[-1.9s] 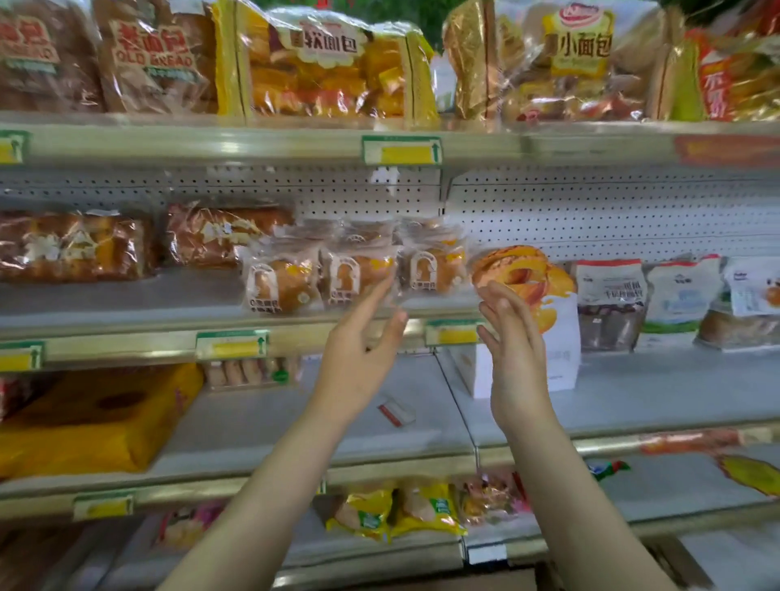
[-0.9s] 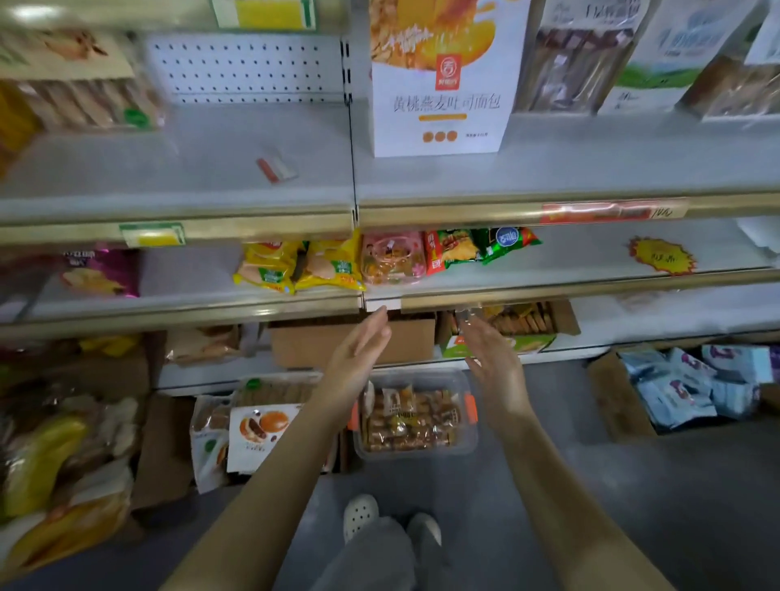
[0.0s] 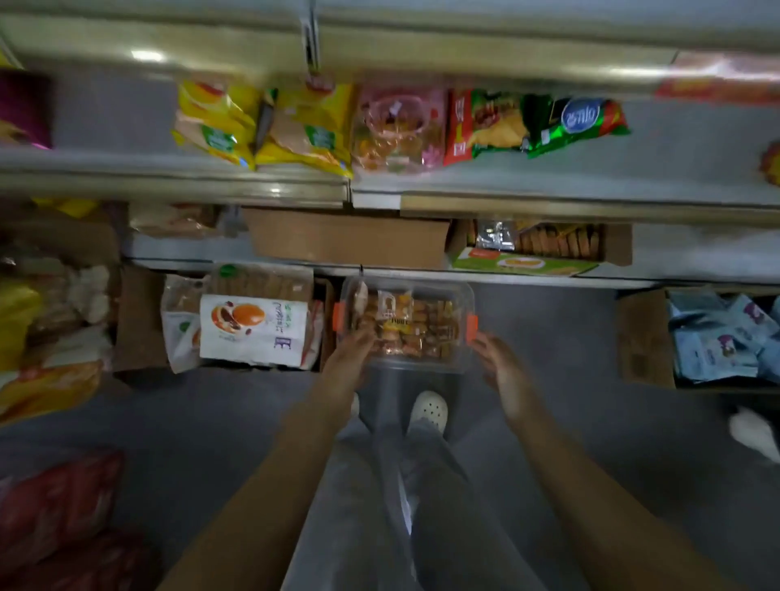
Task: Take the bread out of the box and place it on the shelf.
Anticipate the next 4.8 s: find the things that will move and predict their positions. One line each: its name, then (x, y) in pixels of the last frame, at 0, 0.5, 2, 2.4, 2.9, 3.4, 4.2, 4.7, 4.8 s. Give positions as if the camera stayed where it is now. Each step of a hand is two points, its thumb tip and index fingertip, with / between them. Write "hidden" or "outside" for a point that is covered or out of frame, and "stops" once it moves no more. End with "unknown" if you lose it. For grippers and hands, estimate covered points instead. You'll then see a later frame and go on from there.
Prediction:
small clear-wrapped bread bun: (395, 308) (395, 308) (390, 325) (352, 314) (248, 131) hidden hidden hidden hidden
small clear-wrapped bread bun: (441, 324) (441, 324) (433, 330) (432, 303) (426, 63) hidden hidden hidden hidden
left hand: (377, 332)/(384, 331) (390, 344)/(389, 341) (394, 327)/(384, 326) (356, 325)/(349, 318) (212, 144)/(233, 139) unknown
right hand: (479, 331)/(470, 332) (454, 335)/(453, 335) (430, 331)/(451, 315) (417, 310)/(445, 288) (434, 108)/(430, 46) unknown

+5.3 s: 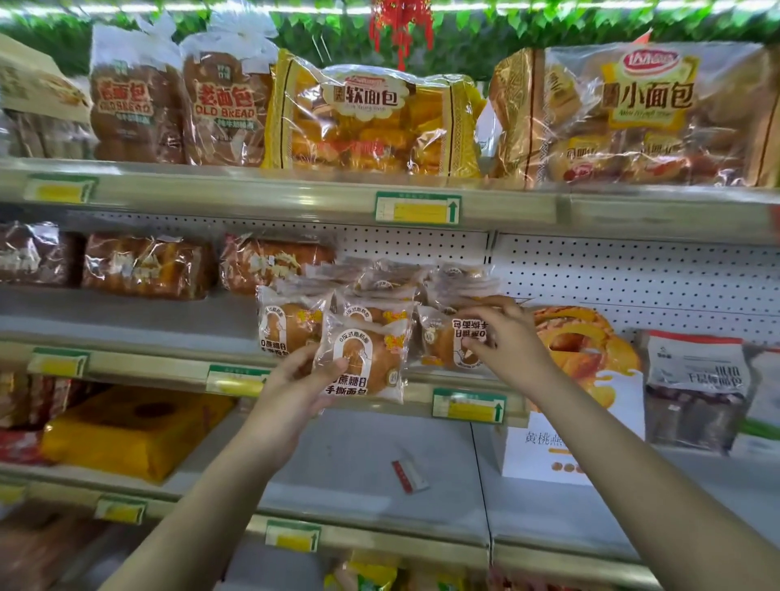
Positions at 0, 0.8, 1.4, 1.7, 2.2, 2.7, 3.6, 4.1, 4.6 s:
small clear-wrapped bread bun: (364, 358) (426, 350) (471, 344) (466, 337) (459, 346) stops
small clear-wrapped bread bun: (455, 339) (477, 315) (477, 315) (477, 315) (477, 315) (477, 315) (488, 297) (480, 290) (467, 291)
left hand: (350, 356)/(335, 343) (405, 357)/(394, 336) (437, 365)/(422, 298) (431, 351)/(429, 285) (437, 364)/(434, 310) (434, 355)/(432, 316) (497, 303)/(499, 294) (469, 277)/(476, 272) (427, 282)/(426, 274)
right hand: (462, 340)/(457, 313) (471, 337)/(473, 311) (487, 337)/(506, 297) (477, 328)/(497, 291) (471, 346)/(483, 309) (471, 338)/(477, 302) (483, 342)/(490, 329) (480, 336)/(515, 302) (480, 333)/(489, 292)

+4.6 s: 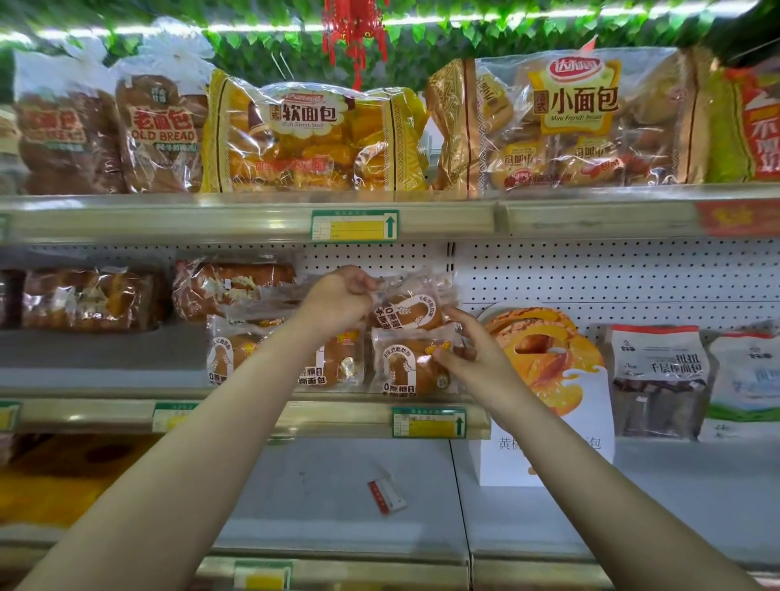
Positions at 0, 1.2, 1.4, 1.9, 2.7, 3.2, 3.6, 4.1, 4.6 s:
small clear-wrapped bread bun: (412, 307) (422, 319) (424, 321) hidden hidden hidden hidden hidden hidden
left hand: (377, 298)/(376, 290) (397, 303)/(396, 303) (410, 326)/(398, 312) (402, 360)/(399, 303) (404, 531)/(408, 473) outside outside outside outside
right hand: (434, 347)/(441, 304) (443, 349)/(455, 303) (441, 348)/(447, 315) (432, 352)/(447, 309) (482, 513)/(477, 482) outside outside outside outside

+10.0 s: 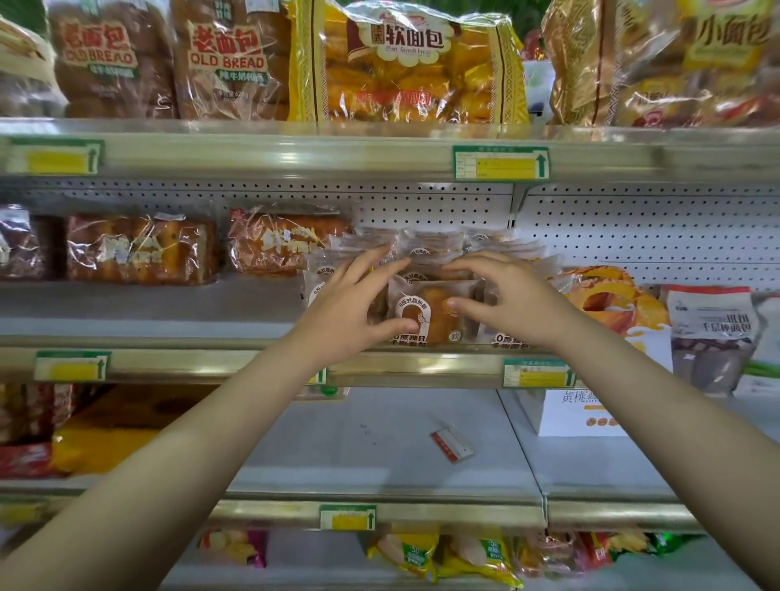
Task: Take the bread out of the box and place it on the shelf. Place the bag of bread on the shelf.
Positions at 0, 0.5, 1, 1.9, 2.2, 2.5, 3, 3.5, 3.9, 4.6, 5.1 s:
left hand: (415, 320)/(406, 251) (364, 337)/(362, 288) (393, 541)/(388, 499) outside outside outside outside outside outside outside outside
right hand: (447, 301)/(441, 265) (419, 333)/(415, 302) (469, 542)/(452, 473) outside outside outside outside outside outside outside outside

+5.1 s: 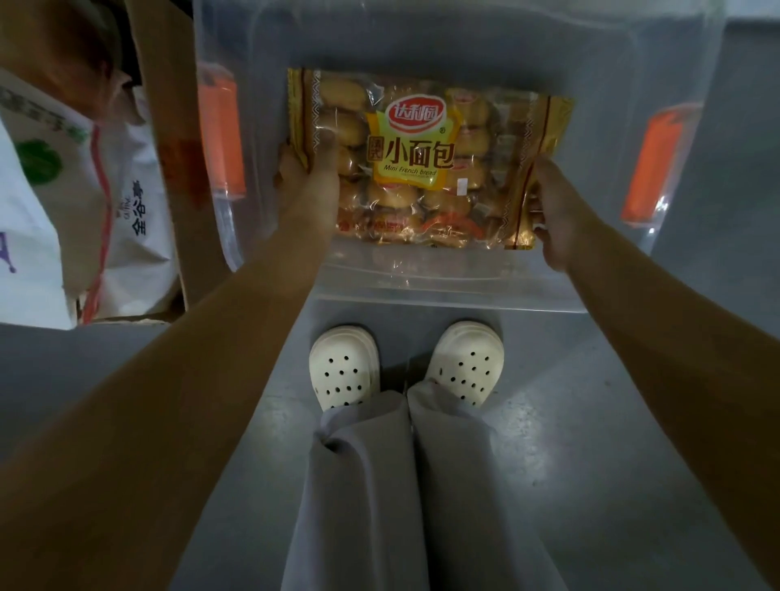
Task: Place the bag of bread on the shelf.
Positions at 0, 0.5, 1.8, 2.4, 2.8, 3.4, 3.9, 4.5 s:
left hand: (332, 117)/(294, 137) (309, 97)/(340, 152) unknown
right hand: (529, 148)/(504, 182) (530, 143)/(532, 166) unknown

